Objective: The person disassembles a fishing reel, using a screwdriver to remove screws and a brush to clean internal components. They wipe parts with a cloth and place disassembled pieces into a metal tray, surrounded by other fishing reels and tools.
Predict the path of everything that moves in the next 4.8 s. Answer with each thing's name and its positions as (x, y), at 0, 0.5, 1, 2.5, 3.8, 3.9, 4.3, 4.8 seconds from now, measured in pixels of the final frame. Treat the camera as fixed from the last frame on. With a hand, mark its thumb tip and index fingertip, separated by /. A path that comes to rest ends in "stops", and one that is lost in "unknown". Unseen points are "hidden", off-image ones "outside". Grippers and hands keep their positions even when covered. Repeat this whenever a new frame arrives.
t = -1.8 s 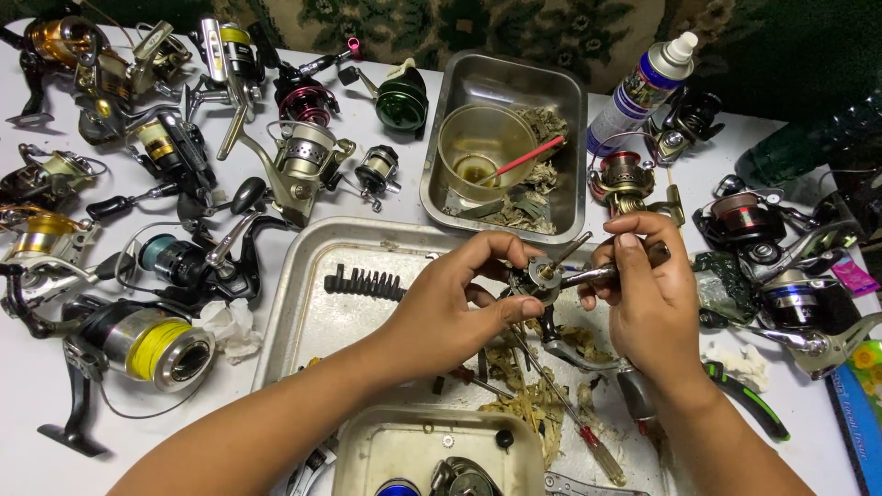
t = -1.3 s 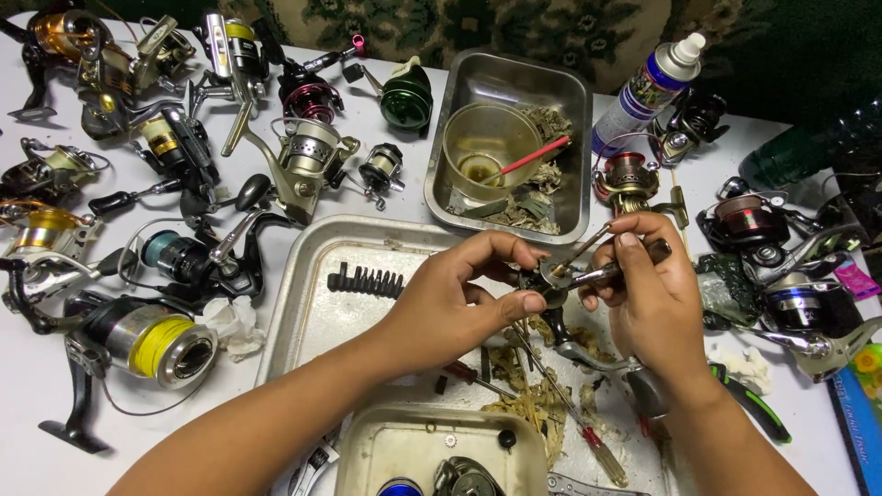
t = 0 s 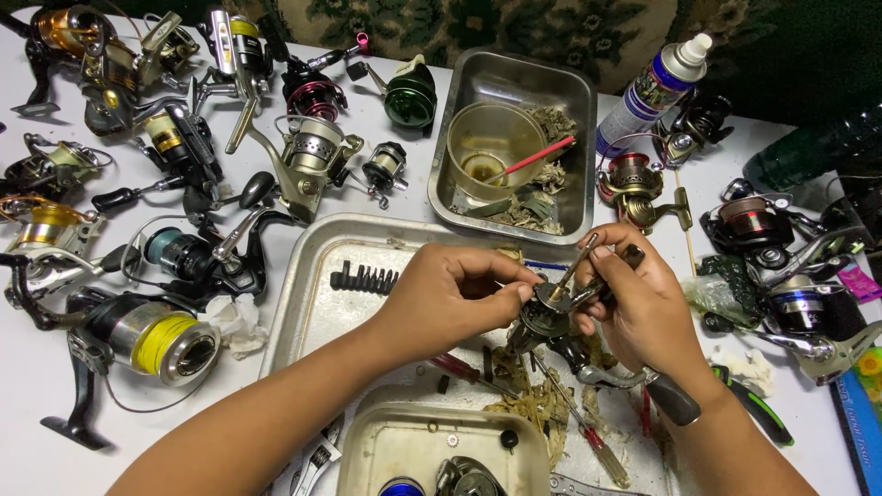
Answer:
dark fishing reel body with shaft: (551, 311) (546, 267) (543, 319) (472, 262) (508, 278) (510, 277) (504, 280) (504, 283)
reel crank handle with black knob: (637, 382) (608, 362) (642, 382) (566, 276) hidden hidden (537, 322) (535, 312)
left hand: (523, 294)/(534, 281) (507, 277)/(529, 231) (527, 298)/(579, 284) (456, 235)/(497, 249) (493, 255)/(523, 261) (495, 259)/(521, 261) (487, 259)/(525, 264) (480, 267)/(527, 260)
right hand: (596, 253)/(585, 241) (630, 242)/(616, 228) (597, 255)/(580, 244) (588, 286)/(584, 249) (514, 329)/(533, 300) (516, 328)/(535, 307) (529, 335)/(521, 306) (545, 321)/(518, 319)

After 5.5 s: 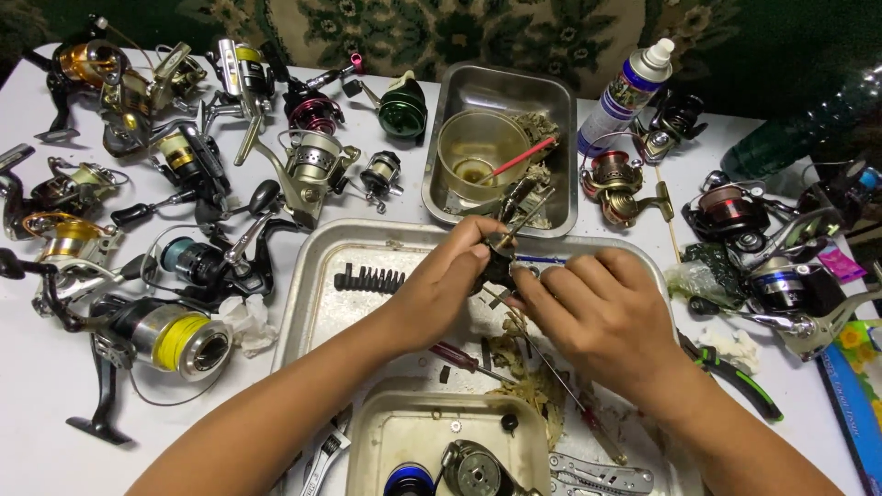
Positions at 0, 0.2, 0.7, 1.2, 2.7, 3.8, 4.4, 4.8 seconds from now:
dark fishing reel body with shaft: (496, 262) (496, 265) (500, 271) (499, 270) (467, 227) (436, 207) (445, 227) (463, 258)
reel crank handle with black knob: (540, 306) (546, 312) (556, 313) (566, 317) (553, 406) (593, 412) stops
long screwdriver with red and clear handle: (577, 405) (577, 405) (577, 405) (577, 405) (577, 405) (588, 391) (653, 285) (718, 220)
left hand: (471, 250)/(509, 242) (475, 251)/(521, 241) (479, 257)/(521, 245) (479, 261)/(519, 250) (482, 240)/(490, 212) (463, 224)/(441, 166) (484, 244)/(481, 194) (502, 289)/(510, 250)
right hand: (519, 292)/(524, 278) (548, 286)/(519, 325) (550, 282)/(521, 321) (550, 281)/(525, 327) (544, 450)/(560, 429) (599, 423)/(612, 416) (689, 313)/(658, 279) (788, 234)/(753, 206)

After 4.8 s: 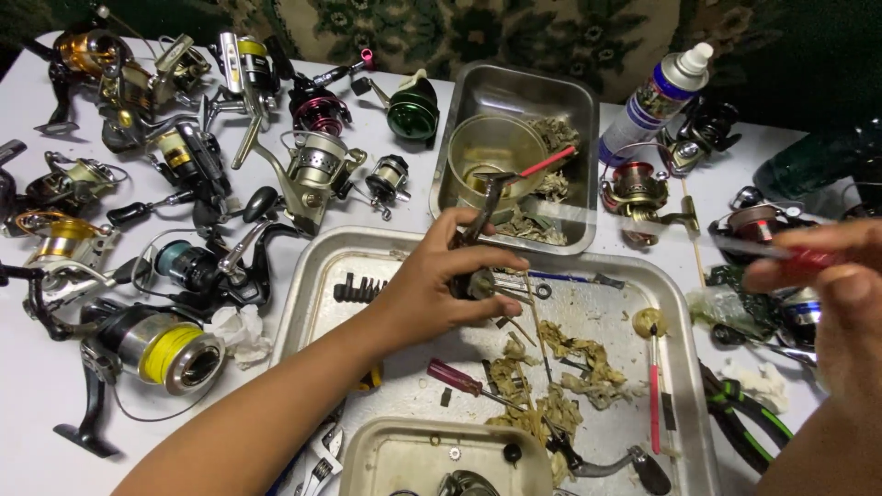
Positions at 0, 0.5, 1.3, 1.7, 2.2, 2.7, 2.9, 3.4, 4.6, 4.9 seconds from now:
dark fishing reel body with shaft: (473, 276) (471, 281) (472, 284) (469, 278) (470, 276) (462, 285) (459, 285) (441, 288) stops
long screwdriver with red and clear handle: (758, 248) (667, 307) (656, 314) (643, 315) (633, 341) (607, 369) (611, 365) (577, 335) (577, 319) (574, 316)
left hand: (513, 312)/(523, 269) (513, 316)/(524, 271) (510, 315)/(526, 270) (497, 303)/(516, 257) (497, 292)/(512, 261) (467, 270)/(501, 269) (472, 278)/(492, 274) (442, 302)/(462, 265) (451, 311)/(456, 265) (449, 303)/(453, 264)
right hand: (840, 270)/(798, 233) (742, 309)/(750, 296) (730, 325)/(735, 305) (691, 341)/(683, 296) (677, 364)/(659, 348) (622, 386)/(621, 360) (624, 392)/(603, 356) (603, 345)/(576, 328) (593, 347)/(589, 312) (593, 340)/(597, 316)

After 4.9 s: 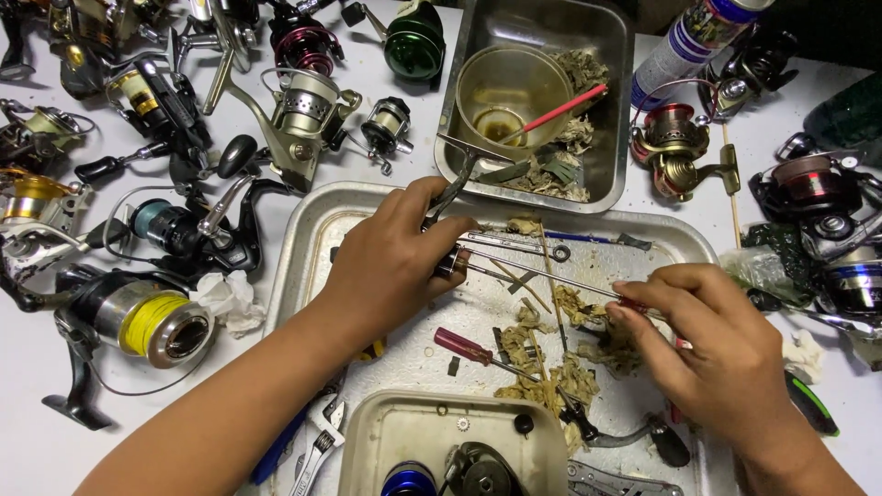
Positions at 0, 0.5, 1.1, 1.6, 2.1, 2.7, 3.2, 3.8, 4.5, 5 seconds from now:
long screwdriver with red and clear handle: (606, 292) (609, 289) (609, 294) (607, 297) (596, 295) (576, 289) (587, 287) (585, 296) (590, 291) (568, 307)
left hand: (455, 267)/(460, 225) (455, 280)/(463, 226) (462, 280)/(463, 225) (457, 282)/(463, 228) (458, 280)/(465, 232) (454, 280)/(465, 234) (468, 283)/(466, 237) (462, 284)/(462, 274) (471, 291)/(484, 241) (478, 287)/(467, 258)
right hand: (617, 310)/(623, 284) (621, 308)/(614, 255) (620, 307)/(631, 290) (619, 314)/(630, 295) (602, 307)/(598, 282) (588, 298)/(579, 281) (599, 289)/(594, 282) (599, 302)/(594, 293) (606, 302)/(602, 288) (602, 331)/(571, 298)

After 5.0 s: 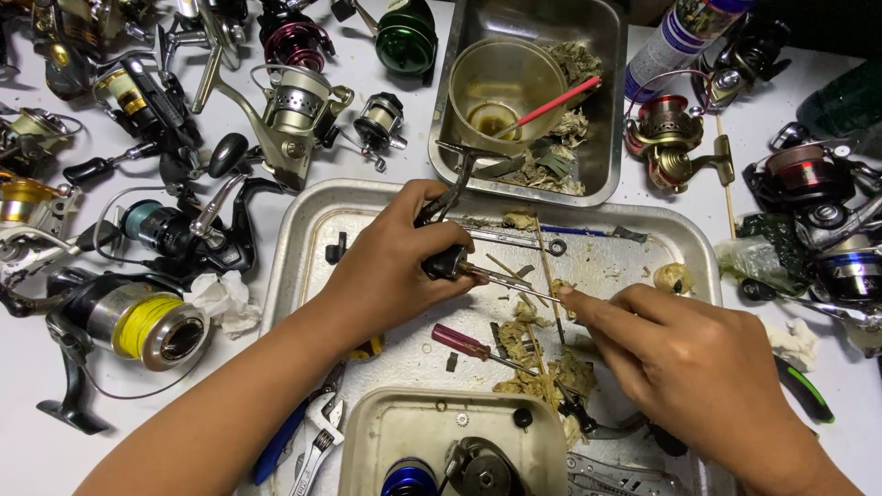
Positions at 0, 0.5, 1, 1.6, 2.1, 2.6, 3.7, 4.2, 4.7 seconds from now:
dark fishing reel body with shaft: (441, 255) (448, 241) (478, 267) (488, 278) stops
long screwdriver with red and clear handle: (565, 302) (579, 288) (541, 293) hidden hidden hidden hidden hidden hidden
left hand: (474, 283)/(464, 255) (474, 276)/(467, 227) (461, 294)/(494, 243) (457, 295)/(501, 248) (467, 295)/(502, 252) (484, 296)/(504, 254) (469, 300)/(503, 245) (461, 288)/(503, 245) (479, 293)/(501, 245)
right hand: (599, 325)/(567, 293) (599, 306)/(582, 285) (516, 290)/(516, 273) (519, 289)/(519, 284) (523, 289)/(527, 296) (521, 290)/(527, 295) (519, 289)/(518, 287) stops

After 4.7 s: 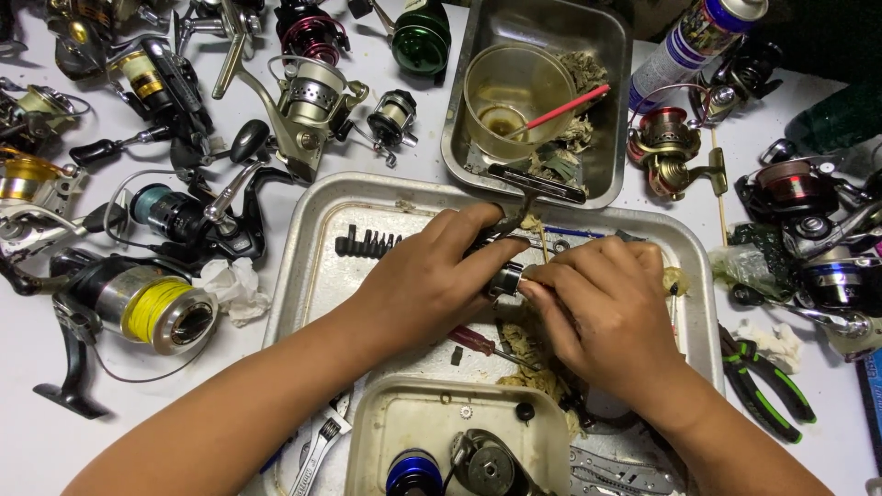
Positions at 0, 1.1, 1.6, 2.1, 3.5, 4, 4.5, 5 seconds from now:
dark fishing reel body with shaft: (499, 271) (444, 196) (445, 199) (429, 201) (462, 233) (462, 234) (465, 257) (467, 259)
long screwdriver with red and clear handle: hidden (575, 296) (609, 280) (703, 205) (629, 279) (628, 280) (625, 306) (581, 305)
left hand: (487, 287)/(512, 241) (473, 223)/(464, 172) (465, 218)/(466, 173) (423, 180)/(458, 171) (484, 262)/(491, 212) (482, 264)/(493, 213) (481, 277)/(495, 239) (466, 261)/(490, 232)
right hand: (525, 282)/(532, 280) (590, 305)/(602, 308) (624, 289)/(613, 292) (721, 245)/(705, 193) (679, 299)/(634, 277) (678, 301)/(631, 277) (646, 321)/(600, 292) (617, 324)/(577, 294)

